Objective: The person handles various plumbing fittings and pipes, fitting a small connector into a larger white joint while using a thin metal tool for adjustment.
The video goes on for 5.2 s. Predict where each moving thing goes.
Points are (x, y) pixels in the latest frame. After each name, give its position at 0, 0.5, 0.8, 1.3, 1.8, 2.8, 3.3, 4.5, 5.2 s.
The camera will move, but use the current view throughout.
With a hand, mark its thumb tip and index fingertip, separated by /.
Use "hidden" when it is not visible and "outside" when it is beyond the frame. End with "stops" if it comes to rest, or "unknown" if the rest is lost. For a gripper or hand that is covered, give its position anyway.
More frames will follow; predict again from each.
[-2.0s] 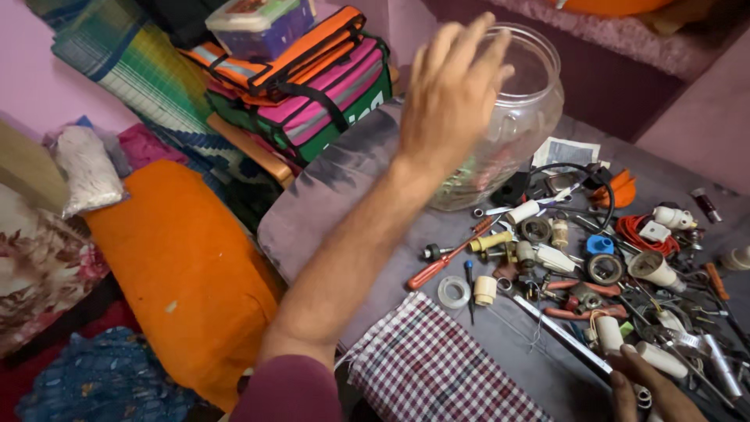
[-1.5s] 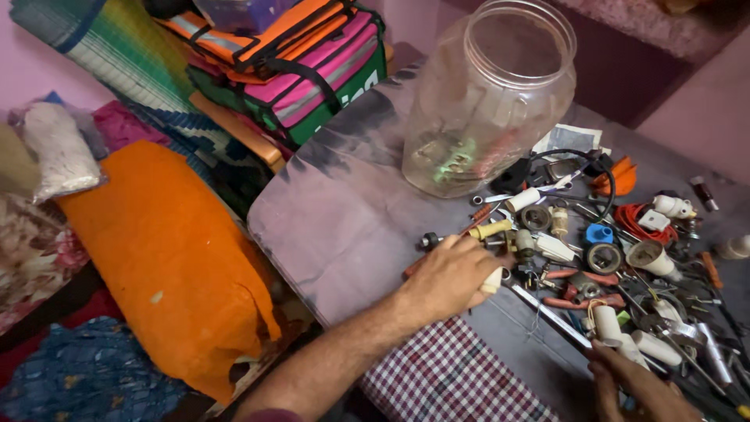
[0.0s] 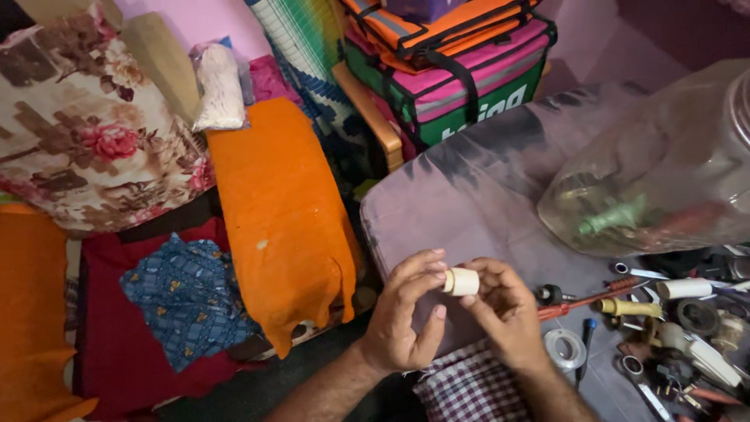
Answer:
cream plastic pipe reducer fitting: (462, 281) (459, 293) (464, 298) (471, 294) (475, 302) (505, 291) (496, 269) (506, 264) (514, 269)
left hand: (440, 308)/(440, 275) (463, 319)/(469, 276) (468, 326)/(479, 279) (468, 325)/(489, 278) (469, 330)/(500, 285) (506, 322)/(510, 294) (501, 287)/(506, 262) (502, 277)/(509, 256) (520, 285)/(527, 262)
right hand: (464, 297)/(466, 266) (473, 299)/(467, 280) (475, 300)/(469, 283) (475, 303)/(473, 279) (501, 286)/(479, 293) (541, 278)/(502, 295) (517, 274)/(502, 260) (527, 273)/(529, 249) (541, 272)/(534, 253)

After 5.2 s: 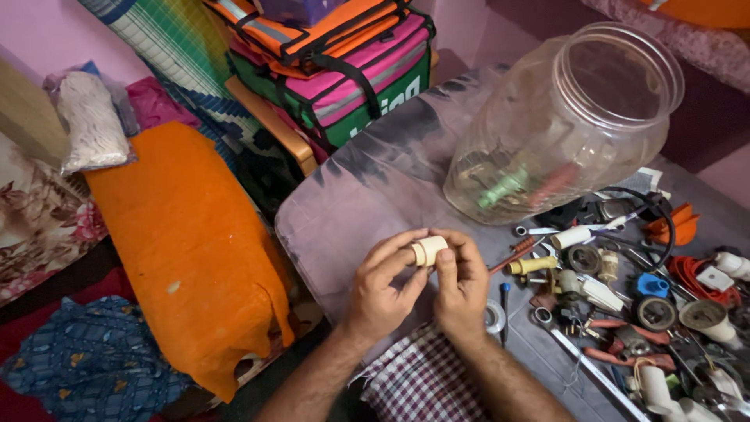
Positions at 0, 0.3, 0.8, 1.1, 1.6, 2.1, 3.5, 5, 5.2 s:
cream plastic pipe reducer fitting: (429, 251) (464, 250) (632, 376) (661, 383) (647, 378) (654, 354) (665, 339) (484, 326) (485, 326)
left hand: (424, 269)/(425, 246) (462, 267)/(460, 245) (614, 391)/(627, 363) (646, 397)/(660, 376) (641, 394)/(648, 370) (614, 327)/(624, 328) (639, 120)/(693, 50) (472, 349)/(490, 321) (469, 351)/(489, 322)
right hand: (443, 250)/(435, 234) (480, 251)/(473, 234) (658, 388)/(641, 364) (665, 399)/(672, 378) (650, 395)/(660, 377) (658, 374)/(682, 354) (674, 355)/(691, 339) (483, 340)/(492, 316) (486, 340)/(494, 313)

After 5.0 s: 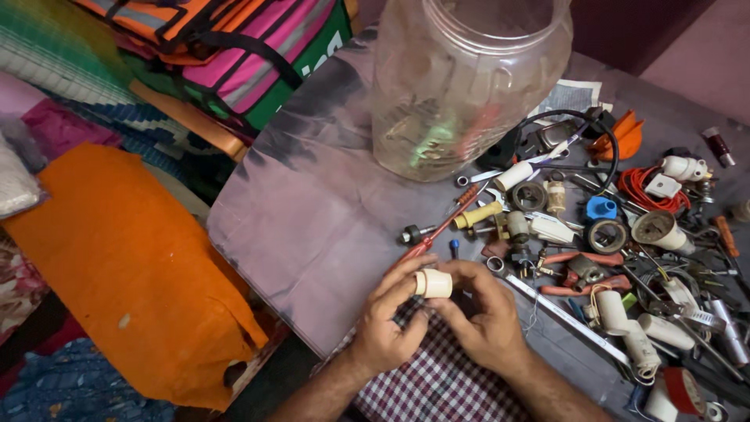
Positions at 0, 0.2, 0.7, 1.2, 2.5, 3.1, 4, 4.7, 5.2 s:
cream plastic pipe reducer fitting: (434, 284) (435, 282) (370, 253) (350, 265) (380, 257) (396, 261) (645, 315) (658, 328) (639, 332)
black rubber bushing: (411, 234) (411, 234) (412, 232) (412, 230) (407, 241) (423, 243) (646, 316) (668, 337) (644, 339)
short steel bolt: (422, 231) (422, 231) (414, 231) (406, 231) (417, 240) (434, 242) (660, 322) (677, 342) (652, 344)
left hand: (424, 310)/(437, 278) (421, 314)/(435, 280) (365, 277)/(350, 238) (359, 278)/(342, 249) (389, 269)/(375, 240) (408, 272)/(398, 242) (655, 337)/(667, 302) (666, 352)/(683, 321) (672, 369)/(690, 323)
right hand: (437, 297)/(442, 270) (442, 295)/(446, 266) (383, 268)/(378, 234) (414, 251)/(408, 220) (409, 261)/(404, 233) (420, 263)/(420, 233) (674, 336)/(670, 315) (687, 348)/(693, 336) (664, 352)/(668, 341)

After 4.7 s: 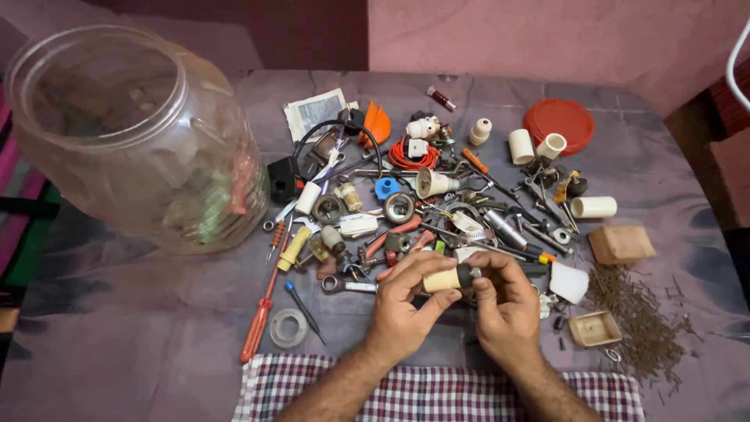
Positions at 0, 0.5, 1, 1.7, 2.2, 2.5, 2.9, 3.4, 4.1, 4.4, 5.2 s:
cream plastic pipe reducer fitting: (442, 280) (430, 294) (435, 309) (413, 293) (413, 291) (404, 285) (417, 295) (421, 302) (412, 295) (421, 301) (417, 291)
black rubber bushing: (464, 275) (452, 288) (458, 301) (440, 286) (440, 284) (432, 276) (440, 281) (441, 285) (440, 280) (460, 287) (477, 275)
short steel bolt: (476, 273) (465, 285) (471, 297) (542, 277) (477, 294) (495, 284) (471, 289) (461, 294) (448, 302) (466, 312) (494, 287)
left hand: (456, 295)/(452, 265) (463, 307)/(452, 266) (466, 316)/(459, 279) (444, 304)/(449, 266) (448, 305)/(445, 271) (446, 292)/(435, 261) (445, 295)/(437, 265) (444, 295)/(439, 268) (437, 295)/(441, 266) (449, 307)/(442, 264) (457, 301)/(441, 273)
right hand: (475, 278)/(475, 266) (466, 290)/(465, 279) (474, 296)/(472, 290) (573, 280)/(563, 267) (499, 310)/(503, 291) (515, 296)/(517, 278) (486, 299)/(490, 279) (470, 301)/(475, 285) (453, 323)/(460, 272) (466, 337)/(465, 275) (516, 293)/(478, 261)

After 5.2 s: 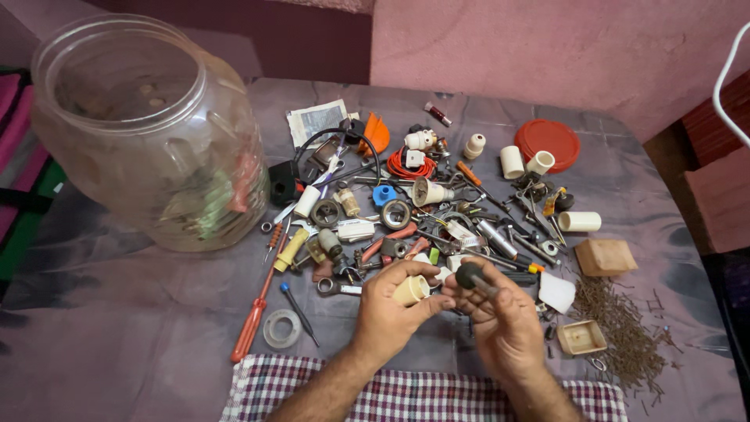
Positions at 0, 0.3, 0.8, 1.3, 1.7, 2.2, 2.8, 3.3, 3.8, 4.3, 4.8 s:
cream plastic pipe reducer fitting: (411, 291) (413, 289) (417, 290) (424, 283) (432, 282) (430, 277) (431, 276) (427, 265) (431, 273) (436, 277) (442, 279)
black rubber bushing: (469, 275) (486, 277) (469, 292) (450, 282) (457, 278) (454, 277) (453, 284) (449, 283) (451, 289) (453, 294) (461, 293)
short steel bolt: (485, 287) (491, 282) (449, 289) (460, 281) (466, 278) (463, 277) (461, 287) hidden hidden hidden hidden
left hand: (450, 301)/(435, 273) (449, 302)/(440, 273) (422, 299)/(438, 277) (436, 301)/(434, 271) (440, 294)/(440, 267) (440, 291)/(430, 255) (432, 290)/(424, 250) (430, 281)/(420, 240) (433, 292)/(425, 250) (440, 301)/(431, 253) (442, 295)/(436, 259)
right hand: (506, 292)/(469, 263) (512, 278)/(478, 268) (488, 290)/(456, 282) (465, 292)/(463, 273) (462, 296)/(465, 268) (454, 296)/(459, 263) (449, 301)/(456, 271) (444, 300)/(457, 272) (448, 301)/(454, 276) (455, 299)/(454, 279) (452, 300)/(462, 280)

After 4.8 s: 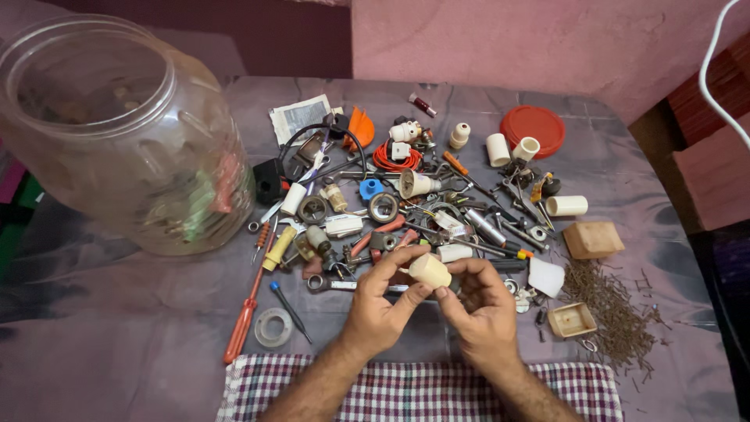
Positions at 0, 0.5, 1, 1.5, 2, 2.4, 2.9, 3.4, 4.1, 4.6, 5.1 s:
cream plastic pipe reducer fitting: (429, 271) (388, 250) (383, 247) (383, 259) (379, 250) (394, 257) (401, 256) (398, 250) (409, 249) (393, 249) (392, 268)
black rubber bushing: (450, 284) (455, 276) (455, 275) (207, 131) hidden hidden hidden hidden hidden hidden hidden
short steel bolt: hidden (446, 264) (438, 264) (179, 134) hidden hidden hidden hidden hidden hidden hidden
long thin metal tool: (458, 241) (458, 241) (458, 241) (458, 241) (458, 241) (458, 241) (464, 242) (470, 234) (486, 240) (492, 258) (518, 244)
left hand: (429, 287)/(422, 251) (363, 244)/(391, 225) (380, 253)/(387, 231) (374, 250)/(395, 254) (372, 250)/(388, 241) (414, 269)/(399, 239) (416, 264)/(400, 231) (403, 259)/(398, 227) (408, 261)/(399, 230) (401, 258)/(390, 233) (421, 271)/(399, 256)
right hand: (440, 291)/(450, 271) (448, 287)/(463, 262) (449, 290)/(463, 257) (206, 153)/(201, 99) (304, 149)/(300, 135) (483, 254)/(484, 238) (478, 262)/(483, 243) (500, 252)/(504, 241) (505, 259)/(509, 245) (490, 281)/(485, 268) (495, 281)/(488, 276)

